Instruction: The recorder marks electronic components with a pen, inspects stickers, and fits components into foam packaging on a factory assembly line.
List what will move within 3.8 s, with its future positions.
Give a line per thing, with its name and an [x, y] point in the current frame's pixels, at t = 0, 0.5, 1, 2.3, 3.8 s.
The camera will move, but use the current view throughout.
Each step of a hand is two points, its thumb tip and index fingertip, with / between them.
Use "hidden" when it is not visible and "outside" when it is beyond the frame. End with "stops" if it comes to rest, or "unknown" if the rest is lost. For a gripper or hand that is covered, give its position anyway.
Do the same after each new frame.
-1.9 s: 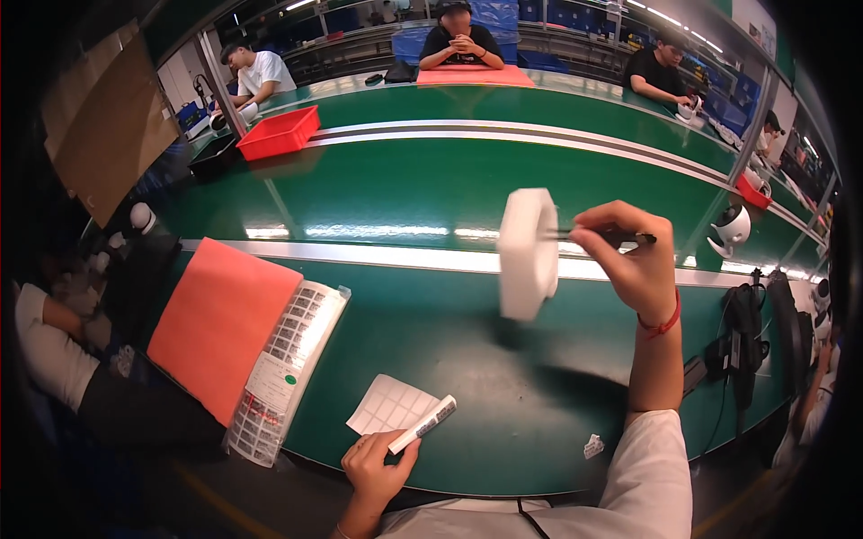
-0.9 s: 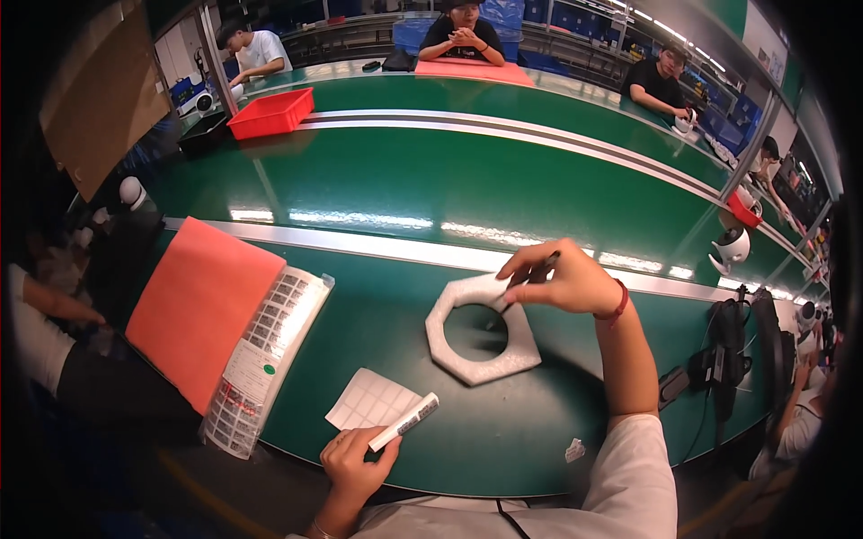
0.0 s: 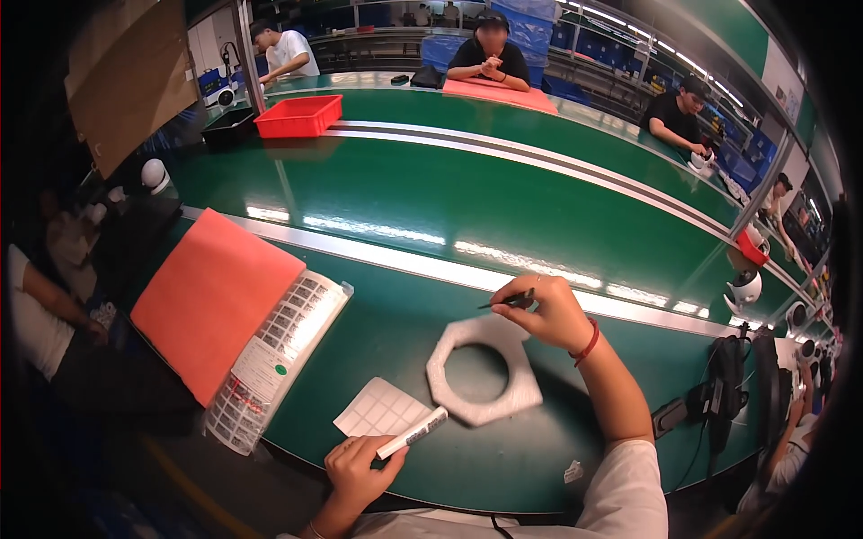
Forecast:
black tweezers: [508, 300] [531, 293] [522, 295] [517, 319] [510, 316]
right hand: [497, 308]/[498, 298] [506, 289]/[520, 293] [502, 288]/[514, 296] [492, 313]/[517, 319] [521, 325]/[523, 322]

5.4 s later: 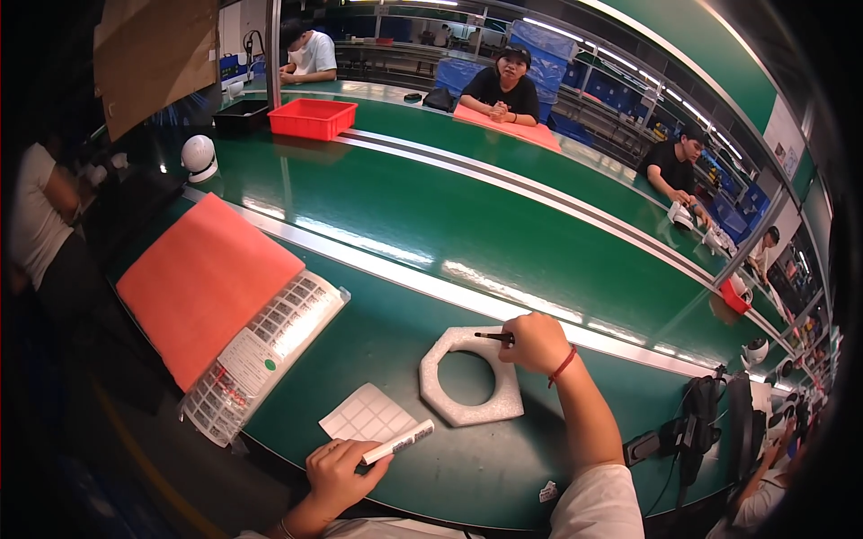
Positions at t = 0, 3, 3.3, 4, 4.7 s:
right hand: [508, 350]/[510, 344] [502, 353]/[499, 342] [501, 354]/[499, 344] [498, 356]/[494, 338] [498, 355]/[495, 337]

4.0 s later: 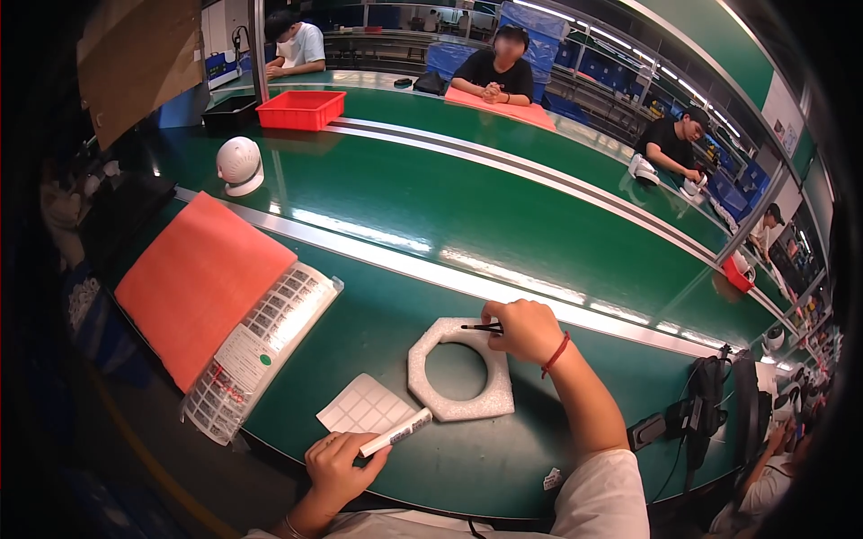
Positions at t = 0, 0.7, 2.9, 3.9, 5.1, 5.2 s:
white foam ring holder: [458, 369] [459, 370] [468, 337] [461, 342] [440, 345] [440, 345]
black tweezers: [485, 327] [491, 325] [497, 316] [496, 296] [523, 242] [541, 276]
white dome security camera: [240, 166] [240, 166] [240, 166] [240, 166] [463, 251] [478, 281]
right hand: [496, 340]/[491, 322] [496, 339]/[492, 321] [497, 331]/[492, 317] [487, 299]/[486, 291] [497, 267]/[513, 259] [517, 303]/[540, 295]

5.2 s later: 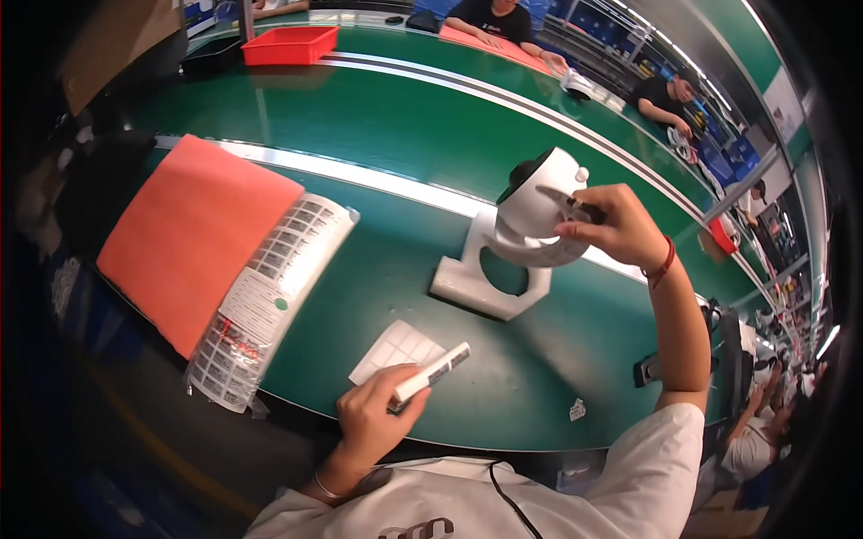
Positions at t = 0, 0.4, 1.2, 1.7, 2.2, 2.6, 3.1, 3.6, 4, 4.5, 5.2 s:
black tweezers: [580, 208] [578, 269] [645, 323] [587, 365] [567, 325] [529, 355] [529, 347] [524, 345] [512, 345] hidden hidden
curled sticker sheet: [413, 364] [458, 348] [485, 357] [482, 339] [461, 374] [445, 405] [443, 406] [441, 406] [443, 406] [418, 401] [430, 401]
white dome security camera: [539, 205] [538, 271] [531, 262] [531, 262] [531, 262] [531, 262] [531, 262] [531, 262] [531, 262] [531, 262] [591, 177]
left hand: [425, 389]/[414, 371] [441, 365]/[434, 348] [478, 342]/[479, 330] [481, 341]/[464, 294] [459, 379]/[439, 320] [442, 401]/[429, 356] [440, 401]/[430, 361] [438, 401]/[430, 365] [438, 402]/[433, 369] [415, 397]/[395, 365] [429, 397]/[410, 367]
right hand: [559, 232]/[576, 226] [544, 309]/[560, 260] [654, 312]/[613, 304] [544, 378]/[552, 345] [574, 344]/[579, 331] [529, 358]/[523, 341] [521, 342]/[521, 330] [516, 338]/[515, 325] [512, 339]/[508, 327] [601, 283]/[595, 266] [575, 212]/[576, 212]

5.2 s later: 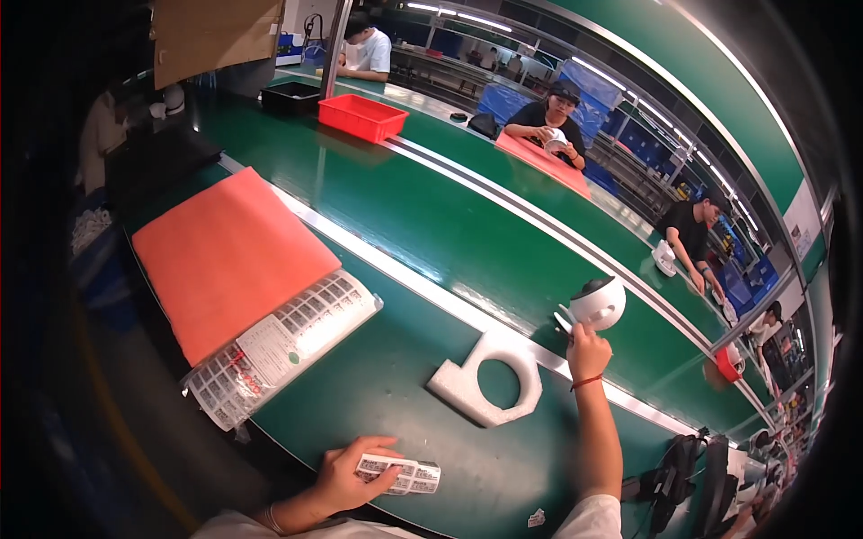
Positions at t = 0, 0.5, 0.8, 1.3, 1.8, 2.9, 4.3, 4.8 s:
black tweezers: hidden hidden hidden hidden [555, 340] [563, 348] hidden [503, 415]
white dome security camera: [595, 306] [586, 311] [596, 315] [616, 310] [652, 322] stops
right hand: [576, 336]/[577, 336] [546, 333]/[558, 328] [549, 338]/[560, 337] [553, 339]/[556, 342] [557, 340]/[562, 343] [570, 353]/[574, 358] [611, 362]/[605, 368] [499, 424]/[497, 416]

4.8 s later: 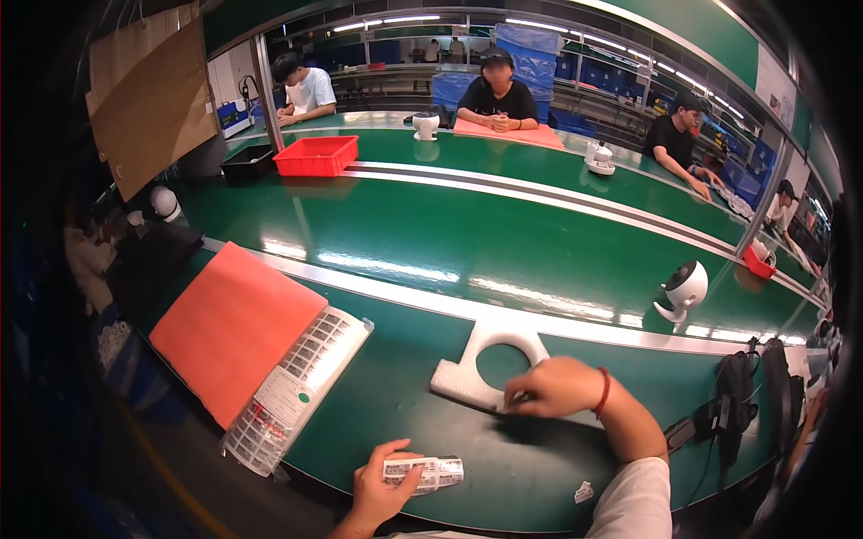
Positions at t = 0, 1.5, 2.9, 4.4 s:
white foam ring holder: [494, 364] [475, 386] stops
black tweezers: [518, 399] [482, 422] hidden [492, 428]
right hand: [515, 409]/[513, 401] [482, 428]/[481, 414] [486, 436]/[492, 424] [500, 427]/[506, 420]

